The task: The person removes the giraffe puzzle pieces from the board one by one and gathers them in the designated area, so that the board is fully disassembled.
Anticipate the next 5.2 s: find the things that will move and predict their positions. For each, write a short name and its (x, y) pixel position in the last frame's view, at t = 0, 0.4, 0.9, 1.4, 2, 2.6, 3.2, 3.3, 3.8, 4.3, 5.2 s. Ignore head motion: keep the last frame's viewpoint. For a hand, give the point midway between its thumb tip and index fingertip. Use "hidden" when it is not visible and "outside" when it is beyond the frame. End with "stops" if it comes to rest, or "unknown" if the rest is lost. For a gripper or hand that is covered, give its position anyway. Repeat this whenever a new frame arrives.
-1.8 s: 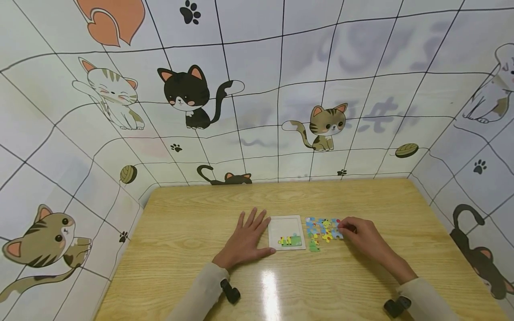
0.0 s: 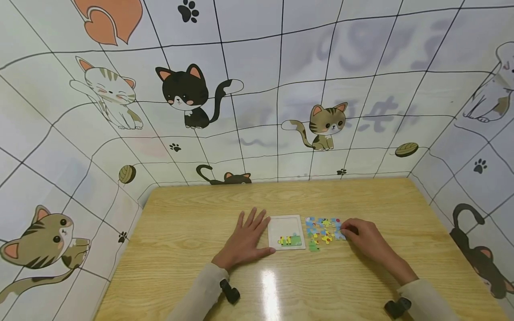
yellow and green giraffe puzzle piece: (285, 241) (285, 241) (285, 241) (285, 241) (284, 241) (284, 241) (284, 241) (284, 241) (285, 241) (294, 237) (323, 237)
right hand: (344, 231) (332, 231) (311, 233) (297, 238) (290, 243) (291, 243) (291, 242) (291, 242) (293, 239) (300, 237) (330, 233)

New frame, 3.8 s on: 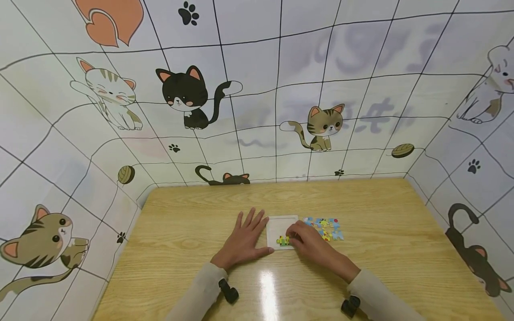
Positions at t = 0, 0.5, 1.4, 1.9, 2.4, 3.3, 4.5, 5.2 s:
yellow and green giraffe puzzle piece: (284, 241) (293, 237) (321, 237) (323, 240) (325, 244) (326, 246) hidden hidden
right hand: (291, 239) (299, 236) (328, 232) (332, 238) (333, 243) (332, 245) (318, 242) (306, 242)

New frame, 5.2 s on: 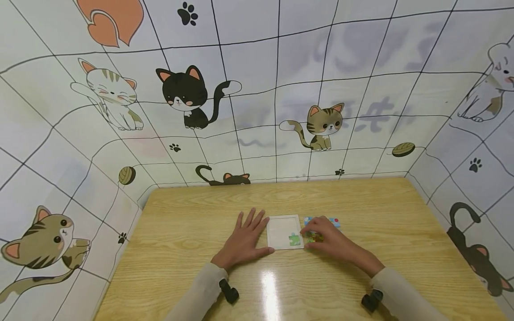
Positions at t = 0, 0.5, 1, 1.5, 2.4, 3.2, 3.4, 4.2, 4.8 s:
green corner puzzle piece: (295, 240) (295, 239) (295, 239) (295, 239) (294, 238) (307, 230) (315, 229) (334, 232) (339, 242)
right hand: (306, 241) (300, 240) (299, 240) (298, 240) (299, 237) (312, 226) (319, 226) (341, 232) (346, 239)

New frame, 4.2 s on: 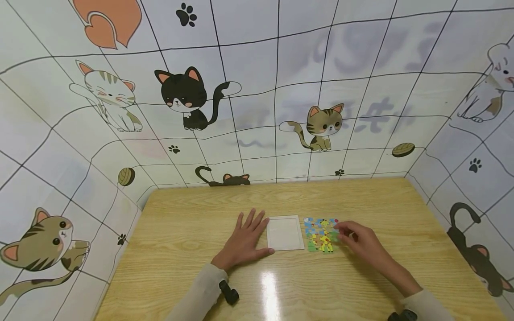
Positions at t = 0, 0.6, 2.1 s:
green corner puzzle piece: (334, 233) (339, 243) (340, 247)
right hand: (340, 233) (346, 240) (346, 246)

